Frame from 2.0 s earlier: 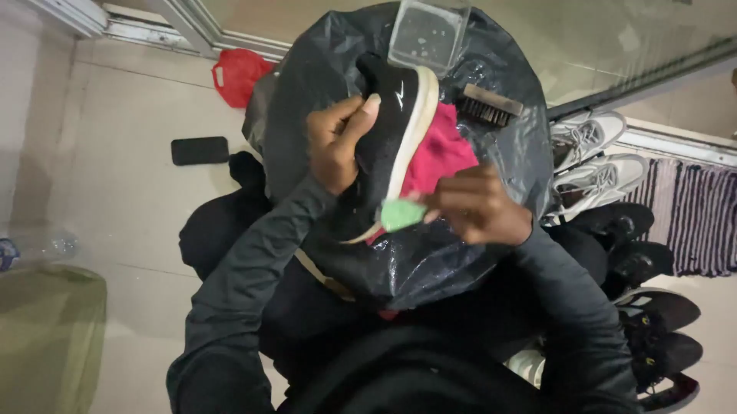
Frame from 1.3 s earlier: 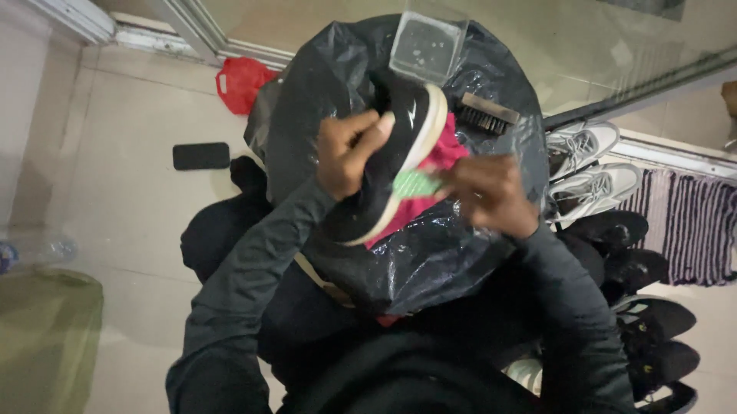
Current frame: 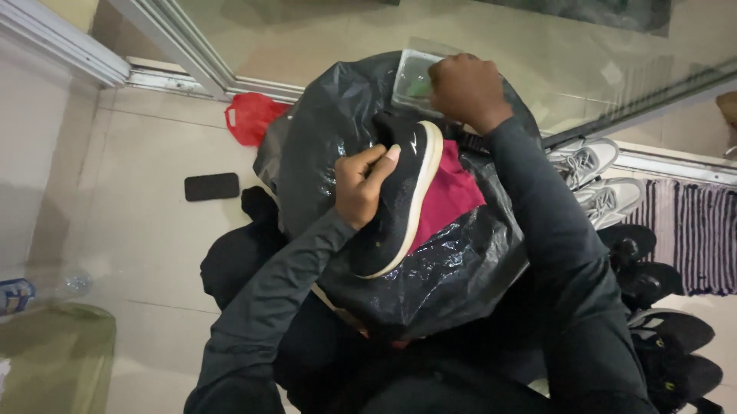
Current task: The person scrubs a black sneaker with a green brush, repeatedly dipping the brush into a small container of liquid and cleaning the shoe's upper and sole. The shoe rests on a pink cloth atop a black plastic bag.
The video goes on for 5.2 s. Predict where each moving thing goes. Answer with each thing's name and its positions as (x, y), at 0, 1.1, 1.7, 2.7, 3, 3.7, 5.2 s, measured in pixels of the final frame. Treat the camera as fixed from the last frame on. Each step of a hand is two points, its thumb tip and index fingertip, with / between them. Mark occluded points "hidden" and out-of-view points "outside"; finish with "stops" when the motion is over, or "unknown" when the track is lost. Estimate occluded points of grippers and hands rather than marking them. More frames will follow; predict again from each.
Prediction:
green scrub brush: (420, 87) (428, 81) (457, 90) (440, 158) (433, 166) (432, 158) (444, 164)
left hand: (396, 150)/(365, 179) (403, 149)/(393, 178) (395, 155)/(388, 184) (392, 138)/(386, 170) (392, 138)/(387, 172) (385, 136)/(379, 171) (398, 149)/(388, 184)
right hand: (440, 84)/(443, 91) (446, 96)/(449, 95) (462, 106)/(466, 74) (448, 169)/(459, 179) (446, 174)/(439, 172) (454, 164)/(438, 158) (459, 166)/(450, 166)

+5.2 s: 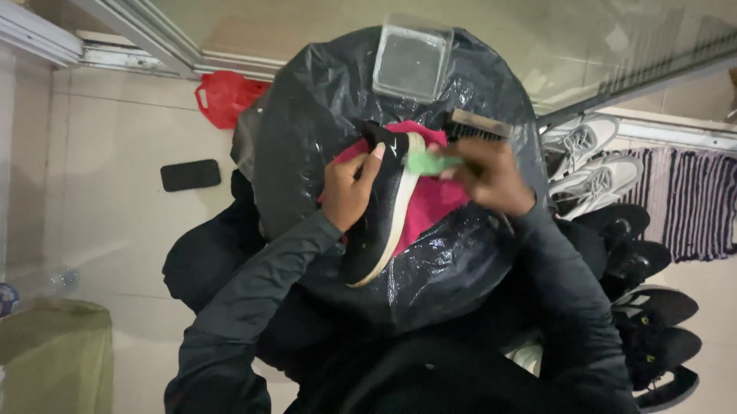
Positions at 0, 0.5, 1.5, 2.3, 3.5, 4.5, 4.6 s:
green scrub brush: (430, 164) (409, 217) (423, 184) (395, 251) (391, 264) (430, 152) (416, 199)
right hand: (446, 167)/(436, 166) (427, 212)/(427, 218) (434, 188)/(429, 186) (409, 249)/(417, 253) (405, 261)/(410, 268) (455, 166)/(448, 163) (431, 199)/(428, 202)

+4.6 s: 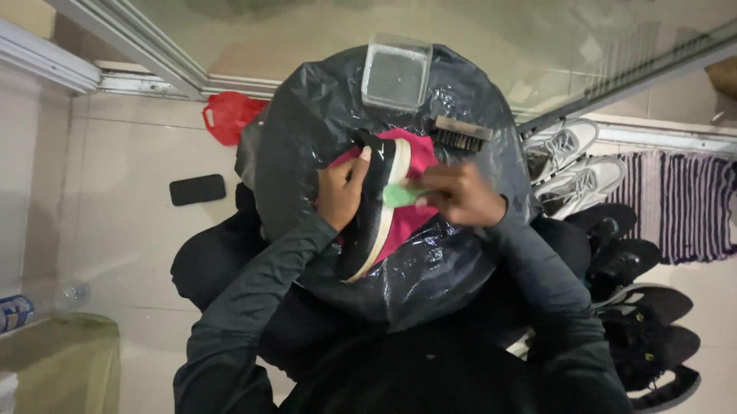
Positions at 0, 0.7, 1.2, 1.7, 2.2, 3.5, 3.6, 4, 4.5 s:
green scrub brush: (403, 195) (415, 160) (401, 203) (401, 211) (411, 179) (386, 249) (397, 214) (391, 224) (397, 212)
right hand: (417, 196)/(414, 198) (439, 171)/(430, 164) (423, 201)/(414, 202) (421, 207)/(416, 212) (426, 184)/(422, 182) (400, 241)/(400, 247) (425, 212)/(418, 217) (414, 220)/(412, 229) (422, 207)/(410, 210)

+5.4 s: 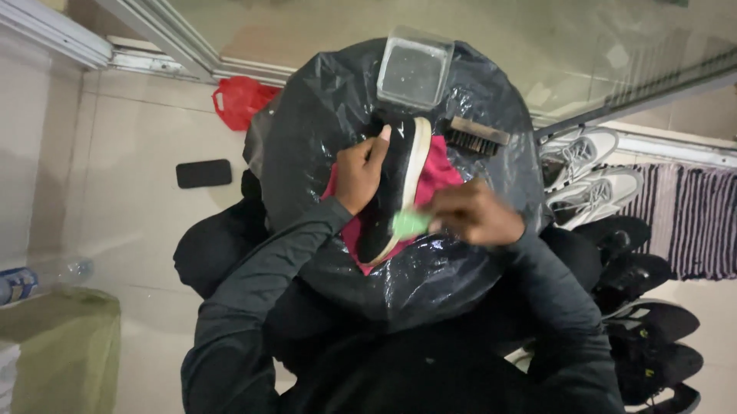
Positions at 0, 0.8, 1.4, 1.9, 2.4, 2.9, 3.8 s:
green scrub brush: (413, 223) (397, 233) (412, 53) (415, 61) (430, 208) (415, 243) (407, 251)
left hand: (383, 132)/(380, 169) (382, 134)/(375, 168) (384, 137)/(360, 161) (394, 143)/(401, 146) (408, 166)/(387, 164) stops
right hand: (432, 217)/(426, 227) (423, 236)/(418, 240) (442, 63)/(431, 55) (433, 71)/(431, 60) (438, 215)/(431, 193) (431, 257)/(422, 246) (425, 266)/(416, 247)

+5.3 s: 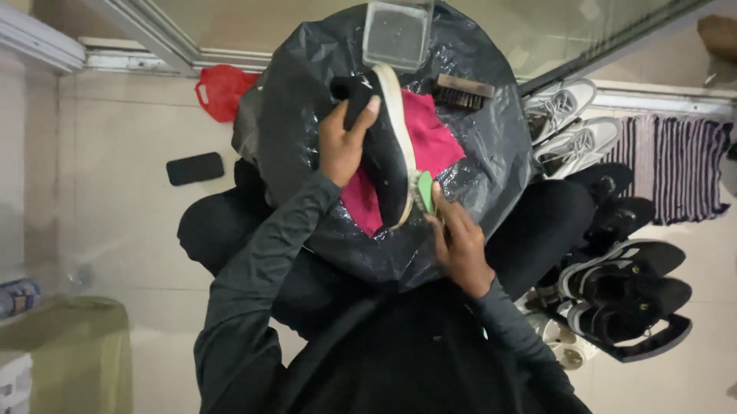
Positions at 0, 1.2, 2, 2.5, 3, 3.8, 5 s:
green scrub brush: (426, 193) (418, 180) (416, 191) (417, 157) (416, 169) (410, 134) (394, 118)
left hand: (376, 99)/(373, 113) (366, 114)/(360, 134) (366, 112)/(360, 133) (373, 109)/(364, 130) stops
right hand: (423, 212)/(427, 186) (415, 203)/(417, 191) (416, 221)/(415, 206) (414, 185)/(416, 171) (413, 196)/(415, 179) (412, 163)/(408, 149) (400, 148)/(395, 130)

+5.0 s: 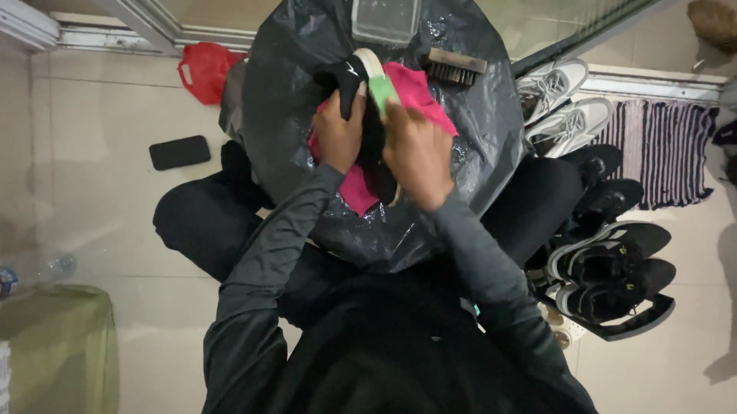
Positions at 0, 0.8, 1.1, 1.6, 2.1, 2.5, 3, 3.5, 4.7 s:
green scrub brush: (383, 93) (410, 162) (377, 67) (387, 97) (403, 135) (397, 130) (388, 95) (376, 60) (396, 108)
right hand: (390, 125)/(385, 106) (418, 193)/(412, 180) (385, 97)/(382, 81) (396, 125)/(394, 111) (413, 165)/(409, 152) (410, 166)/(402, 147) (396, 132)/(393, 113) (383, 89)/(380, 74) (398, 137)/(399, 124)

